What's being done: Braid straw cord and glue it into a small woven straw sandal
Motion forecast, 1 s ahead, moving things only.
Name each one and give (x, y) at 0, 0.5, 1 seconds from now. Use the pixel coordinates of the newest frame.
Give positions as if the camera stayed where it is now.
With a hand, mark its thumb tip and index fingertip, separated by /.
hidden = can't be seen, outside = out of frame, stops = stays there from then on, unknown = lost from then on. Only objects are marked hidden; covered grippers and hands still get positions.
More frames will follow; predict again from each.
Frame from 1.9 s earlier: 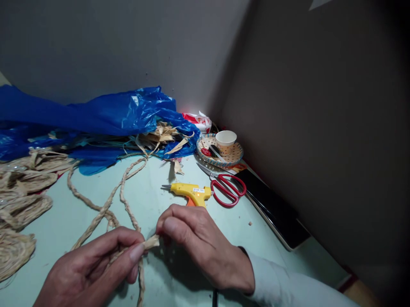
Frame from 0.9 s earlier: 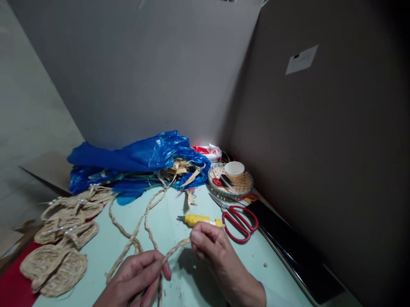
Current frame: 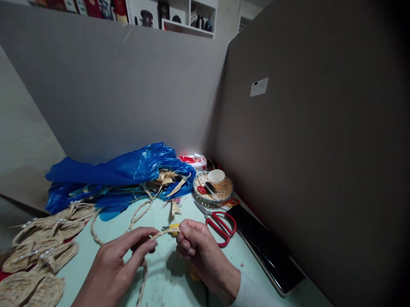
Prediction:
braided straw cord: (160, 234) (166, 232) (160, 251)
left hand: (159, 240)/(158, 238) (160, 238)/(167, 233) (169, 253)/(166, 272)
right hand: (180, 222)/(183, 241) (178, 223)/(169, 248) (162, 235)/(161, 242)

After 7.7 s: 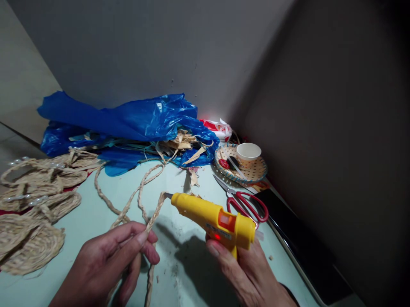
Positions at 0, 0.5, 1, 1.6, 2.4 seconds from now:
braided straw cord: (151, 223) (151, 223) (150, 221) (134, 210) (159, 236)
yellow hot glue gun: (217, 222) hidden hidden (216, 201) (218, 253)
left hand: (150, 228)/(154, 253) (149, 229)/(153, 254) (151, 226)/(153, 245) (140, 213)/(141, 230) (159, 244)/(161, 262)

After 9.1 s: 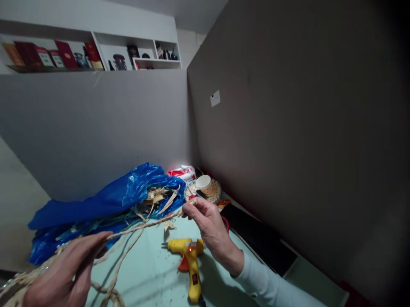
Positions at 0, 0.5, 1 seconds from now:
braided straw cord: (144, 225) (143, 218) (149, 258)
right hand: (181, 203)/(184, 215) (188, 186)/(191, 201) (153, 226)/(164, 235)

